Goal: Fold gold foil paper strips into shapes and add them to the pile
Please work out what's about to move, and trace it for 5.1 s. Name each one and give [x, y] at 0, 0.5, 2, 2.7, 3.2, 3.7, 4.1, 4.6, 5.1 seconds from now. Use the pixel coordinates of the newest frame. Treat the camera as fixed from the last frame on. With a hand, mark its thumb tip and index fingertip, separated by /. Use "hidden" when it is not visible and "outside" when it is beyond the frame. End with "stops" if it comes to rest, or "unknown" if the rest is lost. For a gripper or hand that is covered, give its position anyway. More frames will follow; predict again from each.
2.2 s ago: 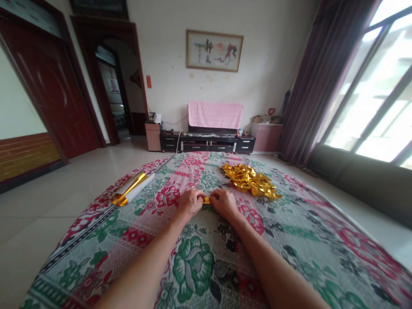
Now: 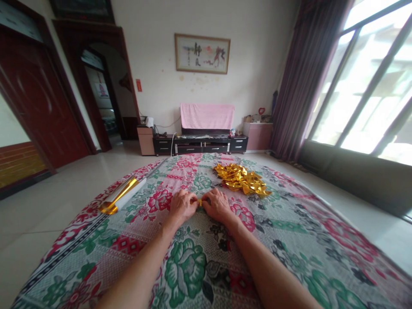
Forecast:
small gold foil paper strip with white backing: [200, 203] [196, 202] [197, 195] [199, 190] [203, 191] [203, 193] [202, 190] [201, 192] [200, 196]
left hand: [196, 202]/[196, 200] [183, 203]/[193, 199] [196, 191]/[199, 191] [195, 191]/[195, 189] [197, 189]/[198, 191] [196, 191]/[199, 193] [195, 190]/[198, 188] [200, 191]/[202, 192] [199, 193]/[200, 195]
right hand: [204, 202]/[203, 201] [204, 201]/[202, 199] [206, 199]/[199, 200] [198, 199]/[201, 186] [202, 196]/[202, 193] [203, 198]/[200, 194] [202, 197]/[200, 193] [200, 200]/[197, 196] [200, 191]/[196, 191]

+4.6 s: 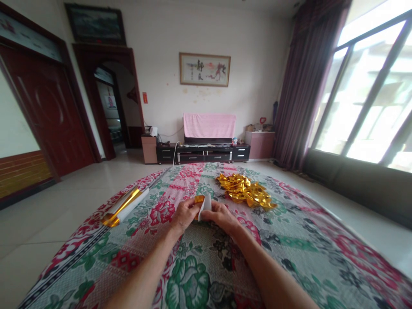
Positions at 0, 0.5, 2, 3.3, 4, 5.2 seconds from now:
left hand: [203, 203]/[204, 204] [202, 205]/[203, 207] [197, 207]/[200, 196] [199, 207]/[200, 206] [198, 204]/[199, 202] [201, 210]/[200, 192]
right hand: [202, 213]/[199, 209] [203, 204]/[199, 203] [206, 205]/[205, 202] [211, 201]/[212, 196] [206, 202]/[204, 205] [204, 208]/[200, 207]

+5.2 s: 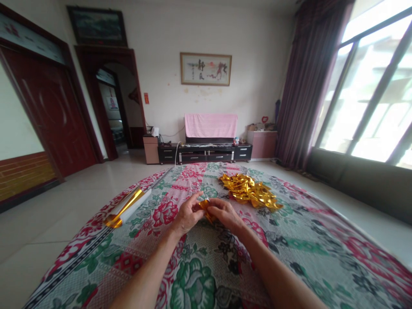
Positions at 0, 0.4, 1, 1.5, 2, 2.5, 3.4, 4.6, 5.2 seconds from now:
left hand: [205, 211]/[203, 193] [205, 211]/[203, 194] [205, 212]/[205, 195] [205, 207]/[206, 205] [204, 207]/[207, 206] [203, 205]/[204, 206] [203, 204]/[203, 204] [196, 202]/[197, 203] [198, 200]/[198, 200]
right hand: [208, 209]/[204, 208] [206, 209]/[207, 209] [205, 215]/[207, 210] [205, 214]/[207, 212] [207, 208]/[207, 211] [206, 205]/[204, 206] [203, 213]/[201, 207] [206, 213]/[203, 204] [208, 207]/[209, 196]

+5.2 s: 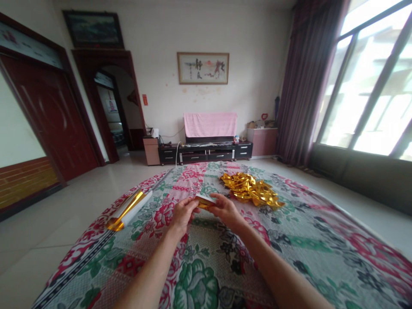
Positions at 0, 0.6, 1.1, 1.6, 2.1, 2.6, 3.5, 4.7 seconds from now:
small gold foil paper strip with white backing: [205, 202] [205, 202] [206, 202] [206, 205] [205, 208] [206, 208] [203, 210] [207, 215]
left hand: [199, 201]/[199, 201] [200, 200]/[200, 198] [202, 200]/[201, 199] [201, 202]/[200, 203] [201, 203]/[200, 204] [203, 202]/[203, 205] [199, 208]/[200, 207] [201, 212]/[201, 212]
right hand: [209, 208]/[209, 196] [207, 211]/[204, 202] [208, 213]/[203, 204] [209, 207]/[205, 206] [209, 209]/[204, 208] [205, 215]/[203, 211] [206, 217]/[202, 209] [213, 217]/[205, 215]

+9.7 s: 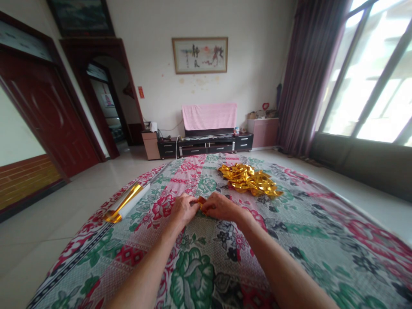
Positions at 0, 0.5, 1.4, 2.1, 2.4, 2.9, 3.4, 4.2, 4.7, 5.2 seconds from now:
small gold foil paper strip with white backing: [202, 203] [201, 204] [202, 204] [204, 206] [205, 207] [205, 206] [204, 201] [210, 190] [212, 193] [218, 196]
left hand: [197, 204]/[198, 201] [195, 202]/[196, 201] [197, 202]/[195, 200] [197, 202]/[195, 200] [198, 202]/[198, 197] [199, 203]/[198, 199] [200, 196]/[201, 193] [209, 187]/[205, 182] [208, 193]/[207, 182] [215, 193]/[210, 182]
right hand: [209, 212]/[206, 217] [209, 212]/[203, 216] [208, 212]/[198, 214] [214, 215]/[201, 218] [216, 217]/[205, 222] [209, 212]/[207, 210] [212, 205]/[209, 207] [213, 208]/[207, 203] [216, 202]/[222, 186] [217, 201]/[221, 187]

